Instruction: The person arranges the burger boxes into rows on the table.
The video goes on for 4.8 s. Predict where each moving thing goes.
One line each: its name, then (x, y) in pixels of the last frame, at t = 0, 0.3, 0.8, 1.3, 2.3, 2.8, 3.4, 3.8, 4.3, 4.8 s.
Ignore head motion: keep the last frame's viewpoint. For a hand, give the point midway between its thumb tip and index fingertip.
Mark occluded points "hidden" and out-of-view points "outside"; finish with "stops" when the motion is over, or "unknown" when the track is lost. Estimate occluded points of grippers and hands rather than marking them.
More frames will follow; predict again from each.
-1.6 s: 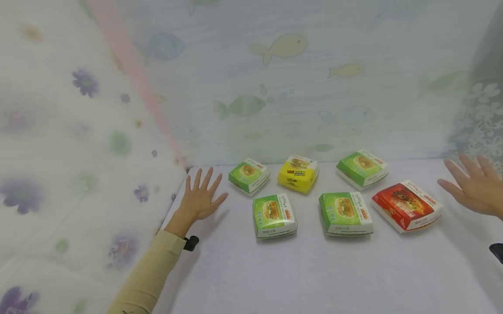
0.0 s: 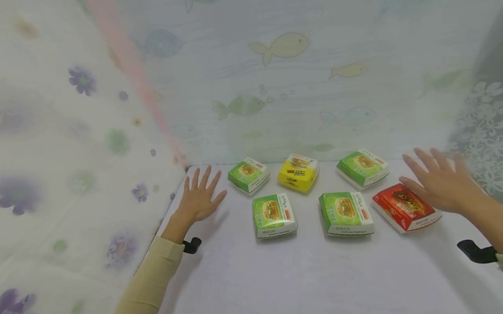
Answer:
right hand: (402, 169) (390, 172) (370, 174) (350, 177) (296, 176) (280, 173) (265, 168) (256, 166) (257, 170) (260, 174)

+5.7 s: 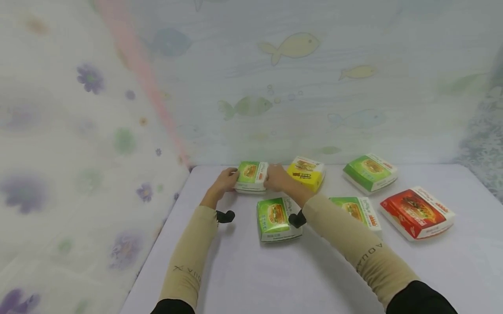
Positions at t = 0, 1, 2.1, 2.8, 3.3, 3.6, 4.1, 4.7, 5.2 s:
green and white burger box: (251, 176) (252, 177) (252, 178) (253, 178) (256, 176) (260, 174) stops
left hand: (236, 170) (232, 171) (234, 173) (238, 174) (242, 174) (247, 172) (247, 173) (242, 173) (236, 180)
right hand: (265, 184) (266, 171) (264, 176) (264, 186) (264, 182) (268, 179) (270, 179) (272, 181) (278, 181)

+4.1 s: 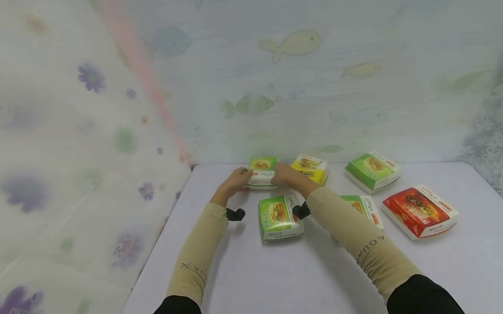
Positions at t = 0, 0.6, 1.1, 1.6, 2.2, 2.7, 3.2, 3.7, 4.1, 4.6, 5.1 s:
left hand: (249, 171) (243, 171) (237, 178) (243, 192) (258, 208) (261, 209) (261, 207) (257, 212) (258, 205) (254, 212) (258, 206)
right hand: (272, 177) (273, 179) (280, 179) (289, 189) (288, 199) (287, 205) (293, 215) (289, 207) (293, 218) (290, 209) (291, 218)

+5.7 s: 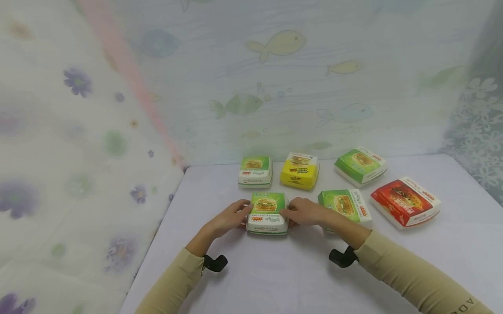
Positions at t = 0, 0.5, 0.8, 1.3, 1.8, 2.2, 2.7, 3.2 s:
green and white burger box: (267, 213) (256, 214) (249, 215) stops
left hand: (251, 204) (241, 204) (233, 205) (229, 206) (229, 206) (225, 201) (232, 191) (262, 179)
right hand: (281, 216) (270, 217) (263, 218) (258, 220) (260, 221) (268, 215) (281, 207) (307, 184)

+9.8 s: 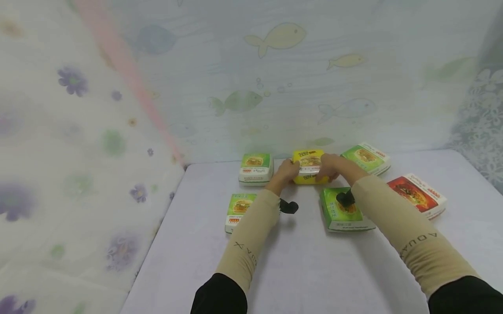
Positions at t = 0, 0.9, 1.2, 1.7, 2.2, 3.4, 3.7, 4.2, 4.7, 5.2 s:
green and white burger box: (347, 208) (347, 208) (347, 208) (347, 208) (346, 208) (340, 209) (336, 208) (336, 207) (335, 207) (332, 207)
left hand: (293, 163) (292, 158) (296, 165) (313, 194) (326, 206) (316, 204) (314, 197) stops
right hand: (317, 175) (326, 169) (334, 173) (346, 187) (346, 193) (344, 198) (346, 207) (347, 205) (344, 209) (341, 215)

